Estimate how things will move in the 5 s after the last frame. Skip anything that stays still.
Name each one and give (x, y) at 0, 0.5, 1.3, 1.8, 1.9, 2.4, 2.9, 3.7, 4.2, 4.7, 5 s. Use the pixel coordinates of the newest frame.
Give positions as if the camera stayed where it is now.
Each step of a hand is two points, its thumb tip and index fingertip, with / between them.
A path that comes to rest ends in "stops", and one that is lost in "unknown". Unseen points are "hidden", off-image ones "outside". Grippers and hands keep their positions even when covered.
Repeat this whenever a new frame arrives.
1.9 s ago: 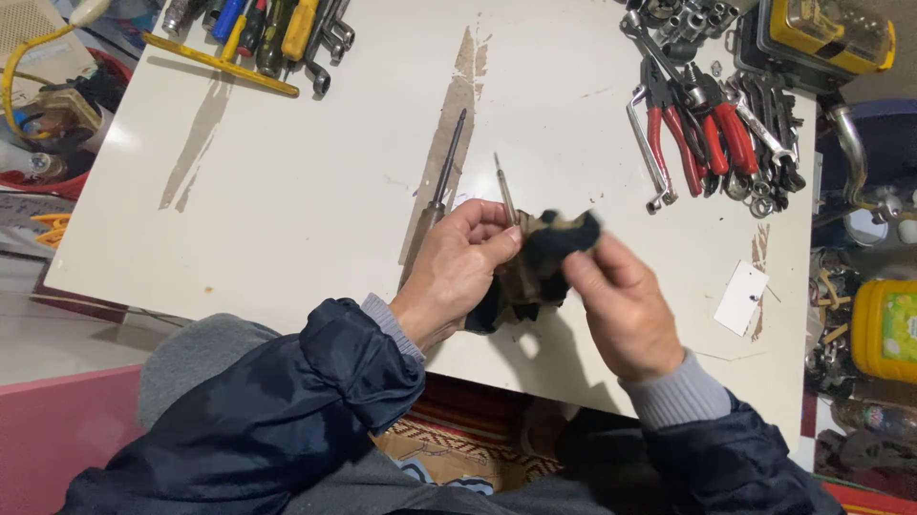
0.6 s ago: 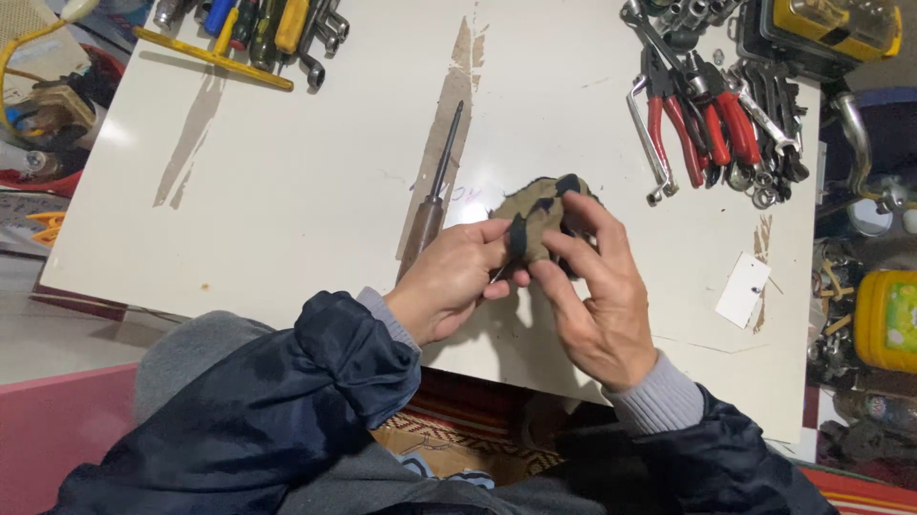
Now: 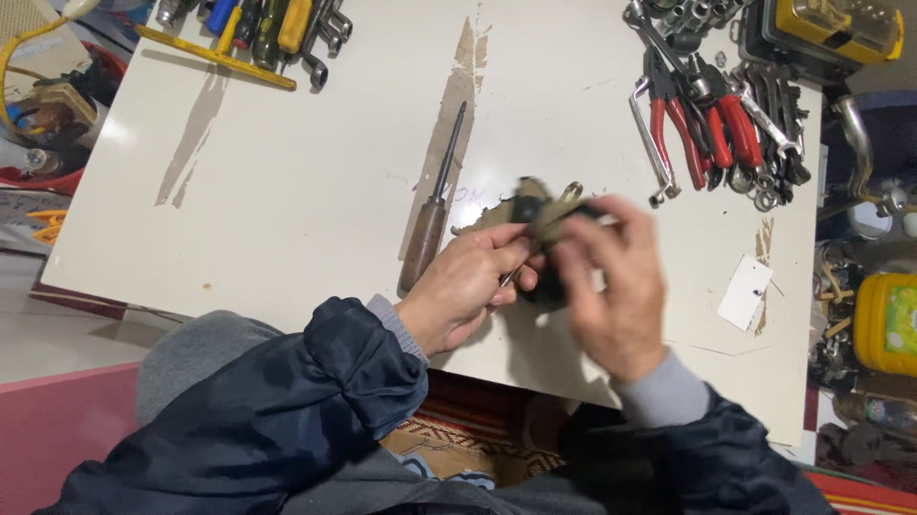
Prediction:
small clear-handled tester screwdriver: (533, 246) (547, 239) (544, 249) (540, 254) (540, 252) (541, 243) (541, 245) (546, 251) (553, 249) (552, 257) (551, 260)
khaki and black cloth rag: (542, 236) (525, 245) (556, 256) (542, 269) (543, 273) (554, 243) (544, 248) (582, 248) (593, 243) (580, 287) (568, 300)
left hand: (529, 243)/(548, 231) (525, 249)/(543, 260) (530, 251)/(547, 243) (530, 250)/(549, 248) (530, 248)/(546, 249) (534, 237)/(553, 232) (533, 241)/(552, 244) (540, 247)/(558, 246) (543, 244)/(563, 243) (546, 263)/(561, 259) (553, 280)/(559, 284)
right hand: (561, 240)/(561, 220) (538, 250)/(535, 237) (582, 216)/(579, 206) (556, 241)/(553, 233) (551, 242)/(551, 230) (582, 234)/(593, 204) (550, 248)/(556, 228) (625, 202)/(630, 178) (654, 194)/(661, 169) (590, 224)/(590, 201) (594, 220)/(584, 255)

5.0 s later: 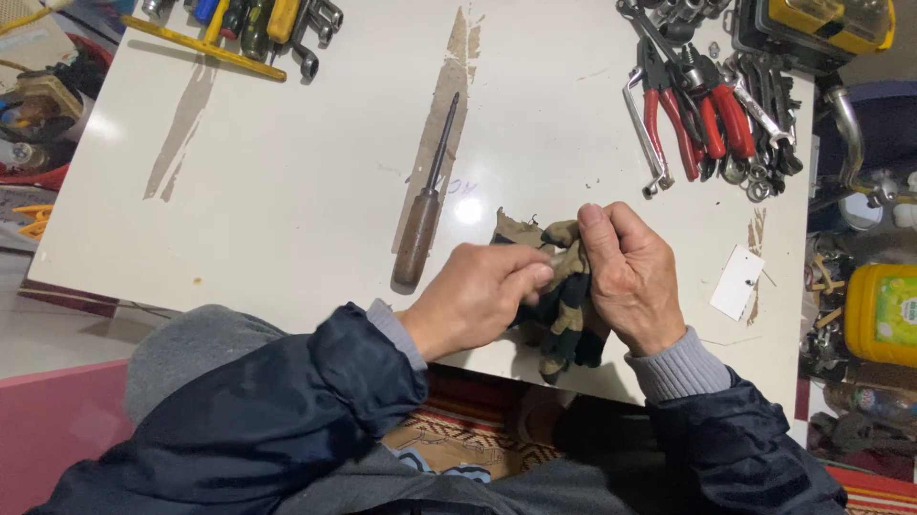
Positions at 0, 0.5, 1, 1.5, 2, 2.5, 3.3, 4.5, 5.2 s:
small clear-handled tester screwdriver: (546, 250) (545, 258) (558, 256) (525, 248) (519, 247) (524, 213) (522, 228) (548, 239) (552, 261)
khaki and black cloth rag: (563, 290) (562, 302) (581, 273) (540, 263) (552, 244) (538, 268) (528, 258) (567, 231) (552, 293)
left hand: (548, 270)/(554, 274) (528, 261)/(534, 257) (551, 261)/(568, 278) (531, 232)/(545, 253) (521, 163)/(540, 230) (527, 183)/(536, 223) (515, 221)/(538, 211) (540, 233)/(559, 242) (548, 268)/(548, 283)
right hand: (589, 210)/(579, 245) (582, 217)/(561, 216) (623, 176)/(611, 175) (546, 231)/(551, 207) (566, 221)/(572, 179) (549, 247)/(543, 227) (538, 238)/(540, 217) (609, 194)/(606, 178) (579, 212)/(563, 212)

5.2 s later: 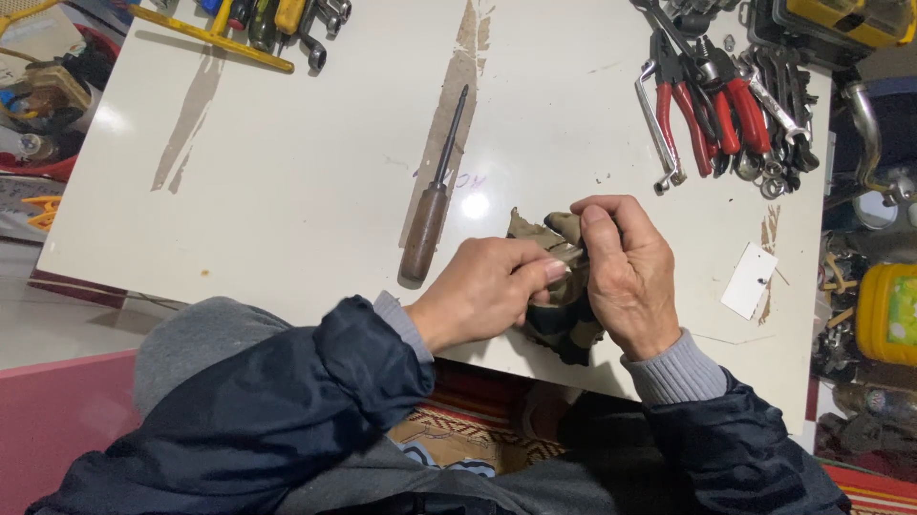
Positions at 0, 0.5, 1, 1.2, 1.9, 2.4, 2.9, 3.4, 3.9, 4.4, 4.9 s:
small clear-handled tester screwdriver: (562, 257) (559, 255) (567, 263) (560, 256) (537, 228) (537, 229) (524, 250) (542, 225) (554, 230) (562, 238) (549, 248)
khaki and black cloth rag: (562, 290) (559, 296) (567, 288) (558, 297) (592, 230) (569, 232) (545, 202) (544, 192) (566, 211) (566, 231) (550, 215)
left hand: (558, 264)/(557, 280) (560, 259)/(547, 252) (566, 269)/(568, 271) (555, 260)/(548, 253) (528, 224)/(548, 223) (533, 226)/(553, 221) (527, 171)/(549, 257) (534, 239)/(544, 262) (536, 235)/(558, 226) (549, 243)/(570, 235) (546, 242)/(571, 241)
right hand: (591, 207)/(574, 208) (594, 225)/(575, 220) (619, 223)/(603, 211) (589, 230)/(570, 220) (665, 187)/(670, 170) (596, 176)/(594, 159) (552, 232)/(553, 189) (551, 236)/(540, 197) (631, 192)/(626, 165) (610, 185)/(601, 163) (580, 211)/(576, 193)

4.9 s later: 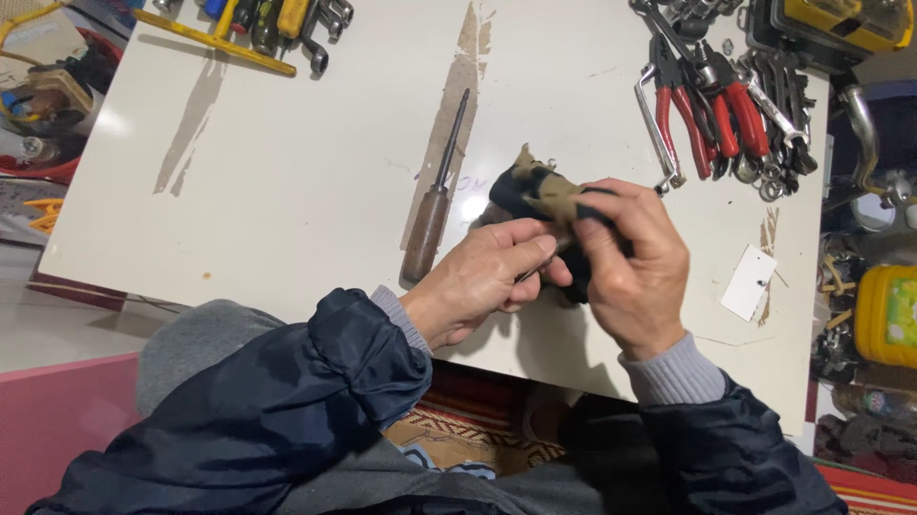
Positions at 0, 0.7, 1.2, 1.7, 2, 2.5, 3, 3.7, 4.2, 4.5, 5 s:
small clear-handled tester screwdriver: (550, 250) (557, 245) (533, 265) (564, 238) (551, 241) (560, 259) (571, 267) (566, 263) (540, 237) (538, 243) (541, 252)
khaki and black cloth rag: (552, 217) (552, 224) (539, 208) (578, 235) (560, 268) (557, 286) (567, 276) (563, 279) (574, 257) (598, 242) (584, 218)
left hand: (547, 245)/(572, 244) (551, 239)/(564, 247) (544, 247)/(558, 242) (558, 238)/(569, 248) (555, 252)/(555, 235) (555, 267)/(558, 276) (572, 266)/(576, 290) (565, 263)/(570, 287) (558, 234)/(553, 226) (551, 236)/(540, 212) (548, 241)/(533, 195)
right hand: (582, 213)/(577, 196) (583, 214)/(581, 196) (569, 234)/(555, 215) (643, 187)/(628, 168) (607, 205)/(587, 223) (592, 208)/(585, 265) (613, 208)/(594, 258) (606, 192)/(588, 254) (609, 189)/(595, 226) (680, 171)/(625, 192) (557, 257)/(576, 180)

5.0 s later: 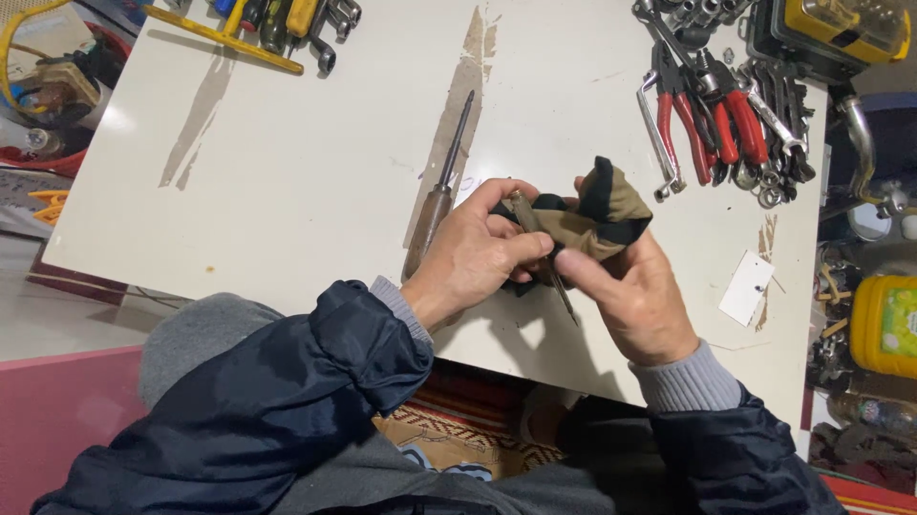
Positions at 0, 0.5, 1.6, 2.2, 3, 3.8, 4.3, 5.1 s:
small clear-handled tester screwdriver: (545, 255) (548, 266) (539, 235) hidden hidden hidden hidden (528, 255)
khaki and black cloth rag: (587, 222) (594, 213) (559, 246) (541, 260) (551, 286) (532, 292) stops
left hand: (552, 244)/(537, 199) (558, 234)/(542, 203) (550, 220)/(539, 233) (546, 240)/(559, 238) (554, 246)/(549, 249) (528, 245)/(530, 252) (537, 254)/(522, 275) (531, 227)/(507, 265)
right hand: (560, 260)/(580, 185) (606, 224)/(608, 205) (579, 287)/(570, 269) (557, 301)/(536, 259) (559, 287)/(550, 284) (534, 287)/(536, 256) (542, 290)/(546, 278) (549, 279)/(560, 253)

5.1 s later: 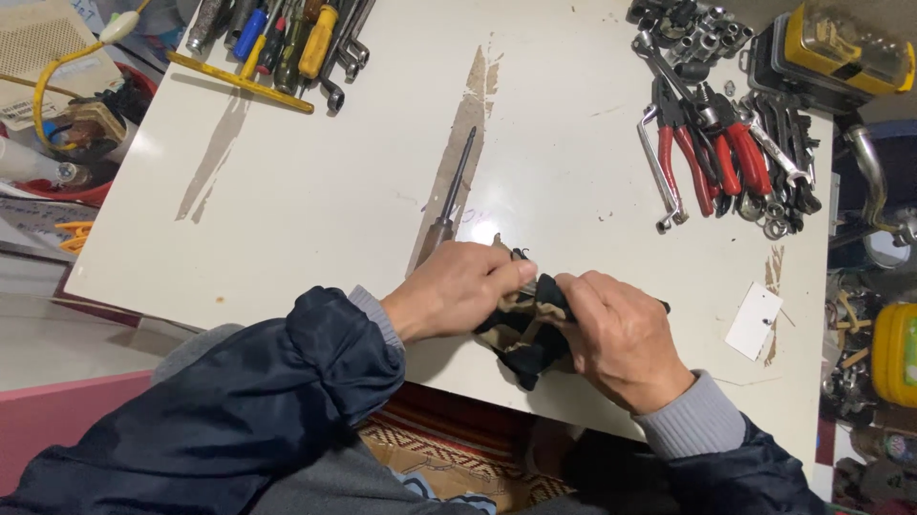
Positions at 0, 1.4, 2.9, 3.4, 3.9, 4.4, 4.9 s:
left hand: (529, 264)/(507, 300) (537, 281)/(516, 302) (537, 282)/(524, 290) (546, 291)/(539, 288) (534, 274)/(495, 309) (538, 280)/(494, 306) (537, 283)/(514, 309)
right hand: (549, 314)/(560, 288) (542, 312)/(551, 327) (537, 310)/(547, 297) (544, 312)/(547, 327) (533, 321)/(542, 304) (531, 323)/(547, 302) (534, 322)/(549, 301)

